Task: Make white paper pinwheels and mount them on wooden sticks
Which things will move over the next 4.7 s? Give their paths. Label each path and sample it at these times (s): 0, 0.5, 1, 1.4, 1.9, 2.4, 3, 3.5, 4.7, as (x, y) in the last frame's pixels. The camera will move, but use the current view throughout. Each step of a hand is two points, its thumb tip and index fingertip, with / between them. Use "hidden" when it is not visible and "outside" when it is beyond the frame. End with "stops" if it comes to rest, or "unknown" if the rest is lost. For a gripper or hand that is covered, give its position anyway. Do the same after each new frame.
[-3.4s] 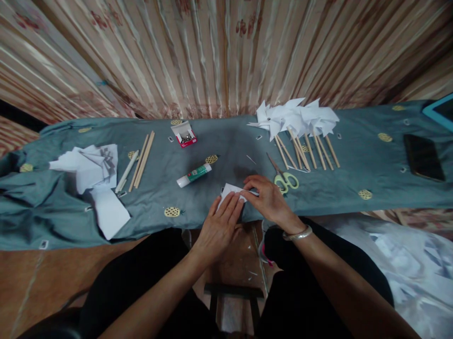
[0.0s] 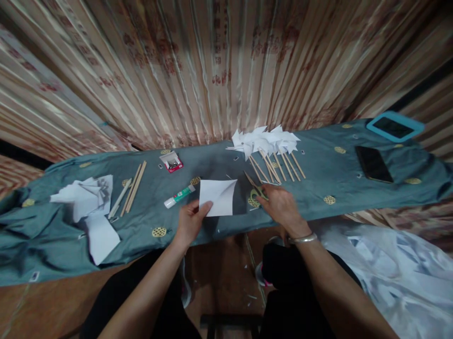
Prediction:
white paper square: (217, 198) (197, 179) (194, 179) (201, 183) (203, 184) (203, 185) (204, 185) (206, 187) (208, 189)
green-handled scissors: (256, 189) (241, 194) (232, 215) stops
left hand: (216, 202)/(213, 202) (196, 187)/(193, 184) (189, 184)/(187, 182) (196, 189)/(194, 186) (197, 190)/(195, 188) (198, 190)/(196, 189) (198, 191)/(196, 189) (200, 192)/(198, 189) (203, 194)/(201, 191)
right hand: (260, 197)/(262, 191) (243, 202)/(244, 195) (231, 225)/(221, 217) (229, 223)/(220, 218) (229, 224)/(219, 219) (229, 224)/(220, 219) stops

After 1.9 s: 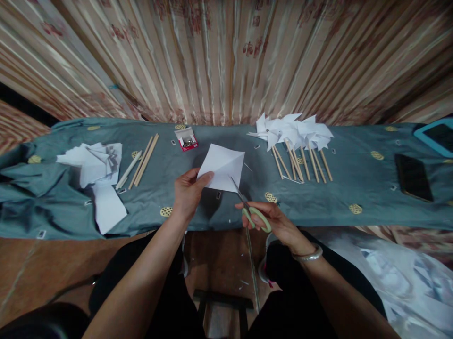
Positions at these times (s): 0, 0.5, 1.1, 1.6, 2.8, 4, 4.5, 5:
white paper square: (222, 169) (222, 169) (223, 169) (225, 172) (227, 174) (228, 175) (219, 169) (243, 201)
green-handled scissors: (248, 207) (248, 207) (248, 207) (247, 208) (247, 208) (246, 208) (260, 216) (272, 190)
left hand: (216, 174)/(213, 171) (217, 174)/(213, 172) (216, 175)/(213, 173) (218, 177)/(215, 173) (222, 180)/(218, 176) (222, 180)/(219, 177) (213, 176)/(211, 172) (239, 199)/(235, 197)
right hand: (248, 217)/(234, 209) (248, 217)/(235, 210) (245, 218)/(235, 210) (245, 220)/(235, 211) (244, 219)/(236, 211) (243, 219)/(236, 211) (260, 225)/(250, 218) (258, 202)/(262, 188)

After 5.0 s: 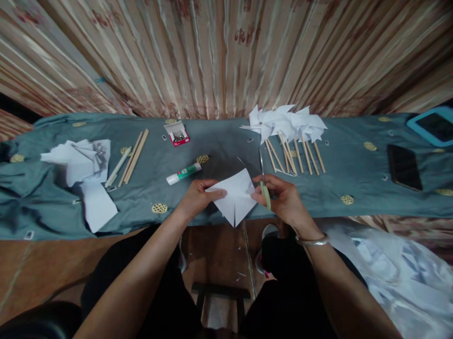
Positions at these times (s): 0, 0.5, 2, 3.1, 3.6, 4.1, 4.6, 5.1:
white paper square: (234, 196) (240, 185) (208, 164) (212, 165) (211, 165) (211, 166) (211, 166) (215, 167)
green-handled scissors: (263, 184) (268, 177) (233, 210) (235, 209) stops
left hand: (230, 194)/(226, 192) (227, 178)/(229, 178) (218, 174)/(215, 171) (221, 176)/(217, 174) (220, 177)/(216, 168) (220, 178)/(214, 174) (219, 178)/(215, 175) (222, 181)/(218, 181)
right hand: (249, 196)/(253, 182) (252, 190)/(257, 178) (226, 222)/(225, 219) (228, 220)/(225, 218) (228, 219)/(226, 217) stops

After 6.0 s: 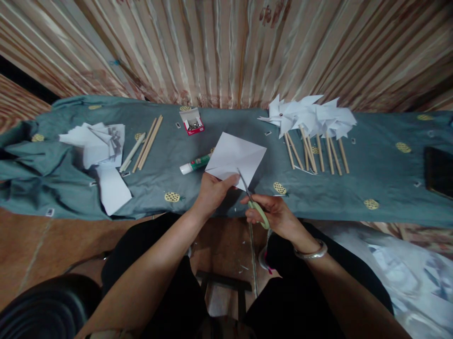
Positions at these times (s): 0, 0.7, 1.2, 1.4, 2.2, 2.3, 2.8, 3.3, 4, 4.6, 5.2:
white paper square: (235, 160) (237, 162) (237, 162) (237, 163) (238, 164) (238, 164) (238, 162) (228, 155) (253, 177) (250, 160) (227, 152)
green-handled scissors: (252, 200) (252, 199) (252, 200) (252, 199) (252, 200) (252, 200) (251, 199) (262, 204) (287, 173) (285, 164) (256, 200)
left hand: (242, 175)/(235, 173) (244, 176)/(237, 174) (244, 177)/(237, 174) (244, 177)/(237, 175) (244, 177)/(237, 175) (245, 177)/(237, 175) (244, 177)/(238, 175) (236, 171)/(230, 171) (249, 188)/(247, 190) (250, 167)/(247, 169) (224, 151)/(219, 154)
right hand: (242, 215)/(242, 208) (243, 214)/(243, 208) (243, 212)/(243, 209) (243, 213)/(243, 210) (243, 212)/(243, 209) (243, 212)/(243, 209) (241, 212)/(243, 209) (259, 214)/(254, 212) (270, 180)/(273, 172) (266, 167)/(271, 163) (252, 210)/(244, 206)

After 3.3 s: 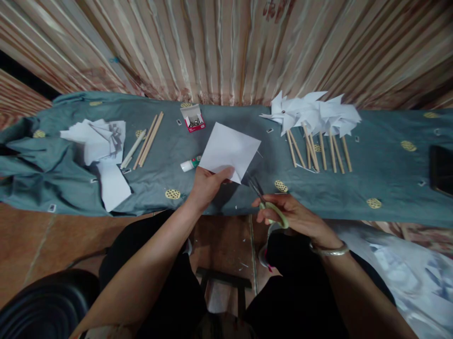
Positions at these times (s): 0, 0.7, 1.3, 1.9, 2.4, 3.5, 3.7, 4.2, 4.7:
white paper square: (229, 153) (254, 175) (251, 157) (228, 149) (232, 151) (233, 153) (232, 154) (232, 153) (235, 156)
green-handled scissors: (263, 202) (289, 171) (287, 162) (257, 197) (253, 199) stops
left hand: (237, 169)/(231, 168) (250, 185)/(248, 188) (251, 164)/(249, 166) (225, 148)/(220, 151) (228, 150)/(225, 155) (228, 152)/(226, 155) (228, 151)/(225, 156) (227, 151)/(224, 156) (230, 155)/(229, 157)
right hand: (260, 212)/(254, 210) (272, 178)/(274, 170) (268, 165)/(273, 160) (253, 208)/(245, 204) (247, 209)/(240, 208) (245, 213)/(241, 209) stops

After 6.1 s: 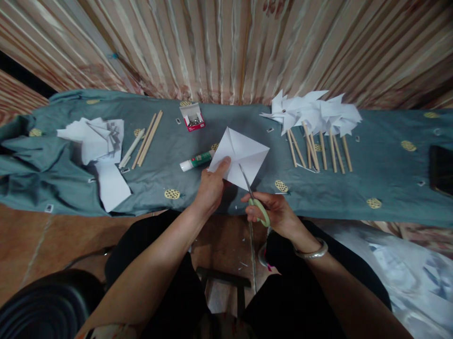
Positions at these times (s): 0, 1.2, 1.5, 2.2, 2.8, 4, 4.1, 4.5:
white paper square: (239, 159) (242, 175) (248, 189) (243, 168) (232, 156) stops
green-handled scissors: (253, 198) (294, 174) (280, 183) (274, 174) (264, 185) (254, 200) stops
left hand: (234, 156)/(232, 159) (241, 171)/(237, 172) (247, 177)/(244, 182) (255, 178)/(252, 174) (241, 167)/(235, 155) (240, 167)/(234, 157) (240, 167)/(234, 158) (238, 166)/(233, 163)
right hand: (243, 210)/(243, 205) (277, 183)/(277, 177) (264, 195)/(266, 187) (254, 182)/(260, 175) (254, 191)/(250, 191) (248, 210)/(244, 213) stops

